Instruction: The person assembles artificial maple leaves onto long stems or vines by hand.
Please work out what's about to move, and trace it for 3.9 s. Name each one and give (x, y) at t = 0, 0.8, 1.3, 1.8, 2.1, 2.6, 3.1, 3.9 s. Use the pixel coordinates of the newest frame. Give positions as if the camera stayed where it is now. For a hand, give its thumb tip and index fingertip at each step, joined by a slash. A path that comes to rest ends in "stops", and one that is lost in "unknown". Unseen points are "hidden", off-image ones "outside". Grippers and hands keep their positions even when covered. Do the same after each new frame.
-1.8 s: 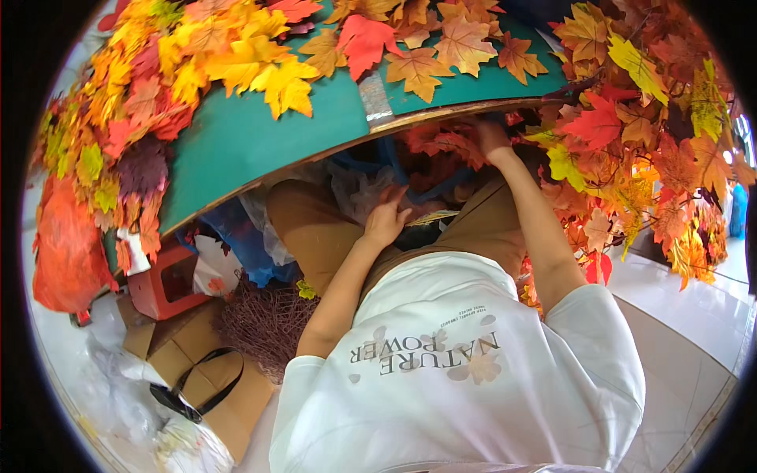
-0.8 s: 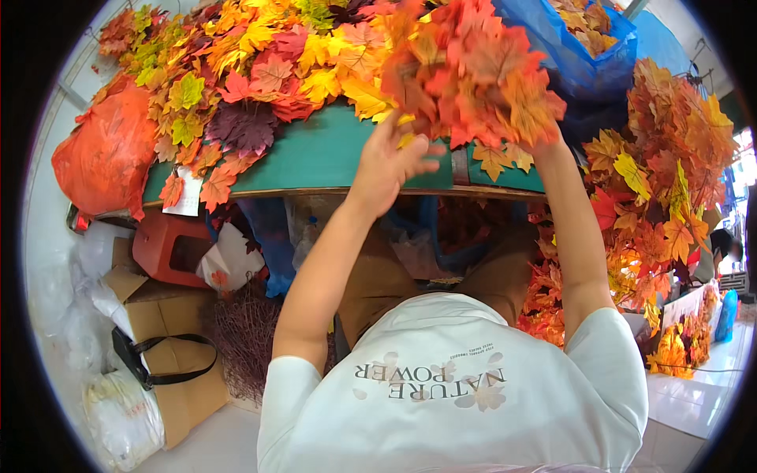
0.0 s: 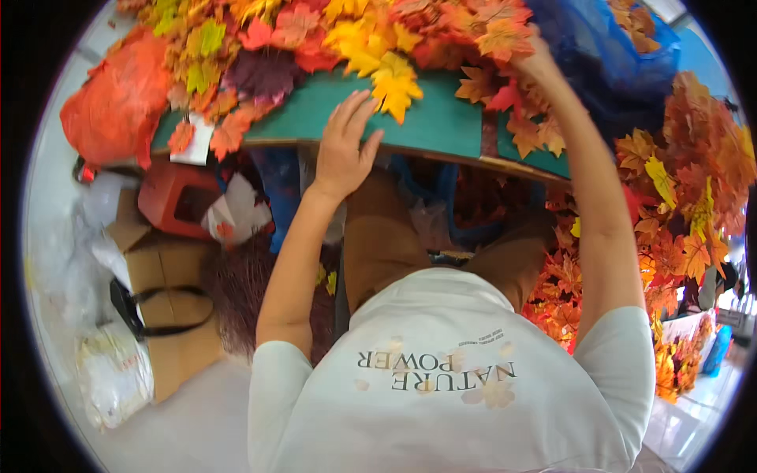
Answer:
bunch of red-orange maple leaves: (473, 26) hidden hidden hidden hidden (499, 63) stops
yellow-green two-leaf sprig: (328, 280) (328, 280) (320, 272) (269, 312) (288, 323) (305, 314) (290, 299) (319, 320)
left hand: (380, 128)/(377, 99) (316, 269)/(314, 264) (303, 262)/(305, 266) (264, 282)/(265, 279) (275, 279)/(254, 265) (287, 283)/(292, 288) (294, 284)/(302, 290) (255, 307)/(263, 315)
right hand: (511, 38)/(511, 29) (469, 209)/(456, 206) (449, 220)/(436, 217) (282, 294)/(276, 284) (276, 278)/(283, 281) (350, 303)/(346, 295) (328, 292)/(308, 276) (344, 236)/(326, 232)

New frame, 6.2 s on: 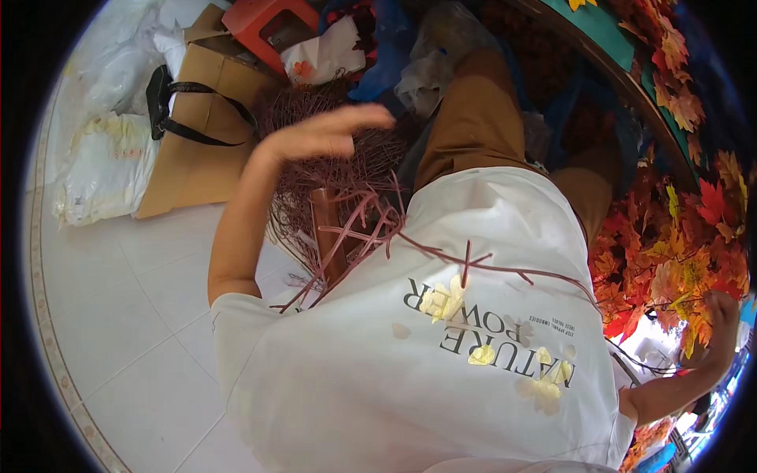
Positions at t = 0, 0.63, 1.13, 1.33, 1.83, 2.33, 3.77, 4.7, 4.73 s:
long brown vine stem with loop end: (455, 258) (427, 95) (511, 137) (515, 140) (563, 152) (602, 138) (603, 120) (608, 100) (606, 90)
brown branched vine stem: (349, 236) (369, 119) (184, 180) (181, 189) hidden hidden hidden hidden hidden
left hand: (348, 163)/(375, 130) (388, 137)/(380, 132) (166, 169)/(174, 165) (167, 179)/(175, 183) (413, 95)/(396, 45) (207, 137)/(197, 143) (576, 110)/(577, 114) (590, 77)/(606, 93) (578, 54)/(599, 68)
right hand: (719, 299)/(720, 289) (425, 177)/(417, 148) (615, 161)/(609, 163) (637, 169)/(630, 173) (622, 188)/(619, 181) (689, 224)/(685, 212) (621, 164)/(615, 157) (724, 129)/(705, 78) (720, 143)/(704, 98)

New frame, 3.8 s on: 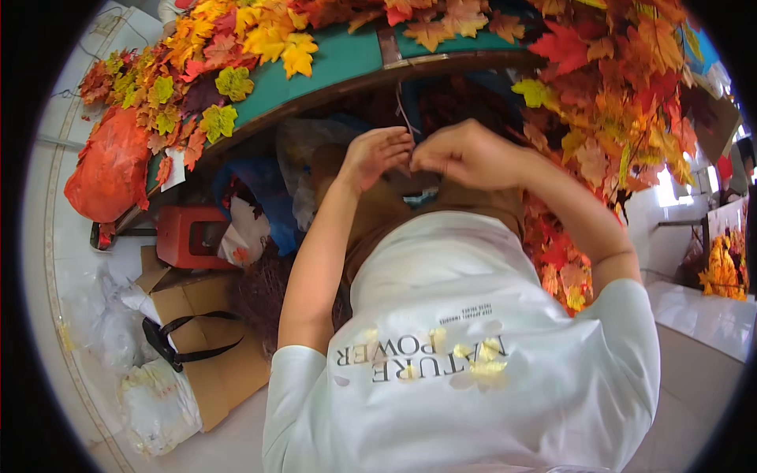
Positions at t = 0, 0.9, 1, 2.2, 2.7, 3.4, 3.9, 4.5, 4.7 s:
long brown vine stem with loop end: (408, 128) (364, 135) (352, 135) (355, 124) (375, 144) (469, 109) (364, 131) (351, 96) (359, 75)
left hand: (395, 136)/(407, 131) (335, 142)/(358, 133) (306, 145)/(327, 131) (355, 143)/(363, 135) (239, 157)/(252, 157) (258, 214)/(242, 185) (385, 154)/(388, 140) (352, 116)/(360, 104) (358, 108)/(364, 100)
right hand: (428, 163)/(421, 162) (370, 50)/(328, 35) (415, 49)/(366, 38) (364, 133)/(365, 106) (430, 132)/(442, 149) (445, 74)/(415, 85) (380, 131)/(377, 140) (376, 91)/(362, 89) (362, 84)/(353, 79)

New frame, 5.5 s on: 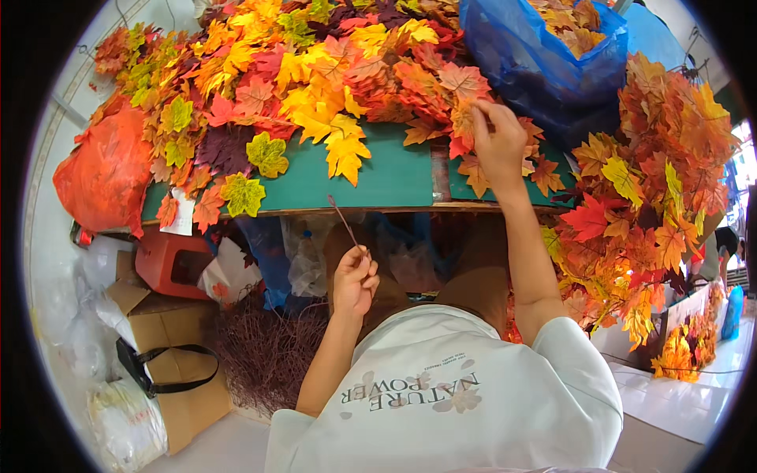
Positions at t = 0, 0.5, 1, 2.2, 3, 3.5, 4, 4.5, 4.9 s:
yellow-green two-leaf sprig: (255, 175) (255, 175) (255, 175) (255, 175) (255, 175) (255, 177) (283, 125) (361, 198) (368, 207)
long brown vine stem with loop end: (355, 241) (367, 242) (371, 236) (382, 214) (329, 230) (268, 252) (275, 246) (356, 245) (368, 246)
coral and orange two-leaf sprig: (464, 95) (458, 95) (463, 40) (408, 188) (343, 205) (261, 220) (261, 256) (289, 228) (297, 228)
left hand: (366, 255)/(365, 249) (377, 258)/(375, 253) (374, 250)/(374, 244) (394, 232)/(391, 220) (337, 247)/(335, 239) (270, 269)/(271, 253) (306, 258)/(306, 249) (355, 233)/(346, 218) (366, 234)/(359, 222)
right hand: (476, 109)/(477, 102) (464, 94)/(453, 87) (493, 27)/(495, 25) (408, 216)/(410, 213) (347, 234)/(347, 232) (266, 176)/(255, 170) (287, 105)/(288, 100) (368, 212)/(372, 197) (374, 222)/(376, 212)

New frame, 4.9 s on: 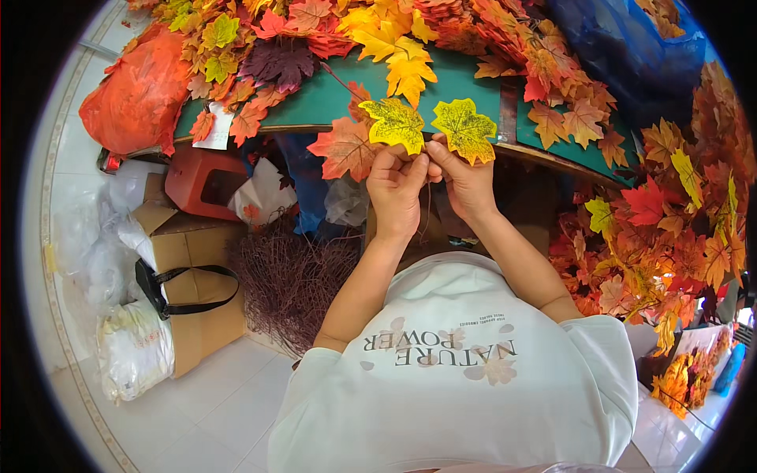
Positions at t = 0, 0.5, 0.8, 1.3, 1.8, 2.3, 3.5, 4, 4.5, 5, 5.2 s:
yellow-green two-leaf sprig: (429, 129) (418, 139) (427, 138) (420, 144) (359, 195) (363, 167) (378, 146) (373, 153) (375, 153) (369, 170) (365, 172)
long brown vine stem with loop end: (423, 171) (408, 173) (408, 155) (396, 166) (352, 198) (362, 186) (401, 156) (416, 172) (418, 172) (406, 175) (391, 174)
coral and orange two-leaf sprig: (347, 140) (336, 147) (343, 142) (342, 132) (331, 133) (340, 120) (365, 99) (373, 104) (373, 105) (364, 105) (343, 88)
orange-brown two-leaf sprig: (549, 123) (549, 123) (549, 123) (549, 123) (549, 123) (566, 123) (465, 133) (436, 152) (438, 152) (431, 158) (418, 158)
left hand: (423, 157)/(417, 143) (411, 162)/(406, 152) (412, 163)/(407, 150) (398, 176)/(392, 155) (360, 207)/(365, 199) (384, 198)/(380, 186) (421, 176)/(417, 163) (425, 172)/(419, 159) (425, 171)/(420, 159) (420, 178)/(413, 170) (398, 176)/(390, 167)
right hand: (434, 147)/(437, 136) (422, 153)/(420, 152) (426, 155)/(423, 156) (408, 169)/(411, 157) (467, 134)/(470, 129) (568, 97)/(573, 94) (467, 143)/(467, 133) (441, 161)/(442, 151) (441, 161)/(442, 150) (431, 167)/(432, 157) (410, 166)/(409, 161)

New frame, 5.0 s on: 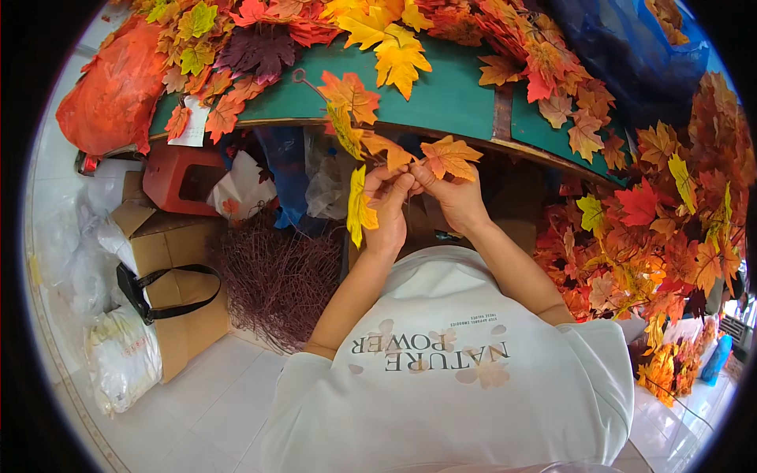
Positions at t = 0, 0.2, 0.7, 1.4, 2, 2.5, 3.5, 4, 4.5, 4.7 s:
yellow-green two-leaf sprig: (354, 169) (350, 171) (308, 184) (283, 175) (246, 215) (256, 165) (322, 156) (325, 160) stops
long brown vine stem with loop end: (394, 173) (378, 173) (355, 178) (345, 175) (313, 189) (362, 217) (389, 213) (410, 191) stops
coral and orange two-leaf sprig: (349, 98) (326, 79) (296, 114) (294, 114) (250, 136) (289, 148) (365, 95) (363, 94) (362, 97) (356, 95)
orange-brown two-leaf sprig: (420, 155) (406, 155) (363, 152) (341, 144) (291, 160) (327, 125) (342, 142) stops
red-orange veined two-leaf sprig: hidden hidden hidden hidden outside (367, 167) (398, 174) (422, 154) stops
left hand: (408, 177)/(401, 167) (385, 175)/(376, 165) (357, 188)/(362, 183) (364, 196)/(359, 176) (340, 200)/(333, 186) (352, 208)/(320, 176) (390, 199)/(390, 191) (407, 190)/(408, 183) stops
right hand: (421, 165)/(421, 153) (398, 164)/(397, 158) (364, 170)/(373, 167) outside outside (374, 179)/(375, 165) (400, 189)/(398, 172) (425, 168)/(417, 176) (423, 170)/(417, 174) (422, 170)/(421, 165)

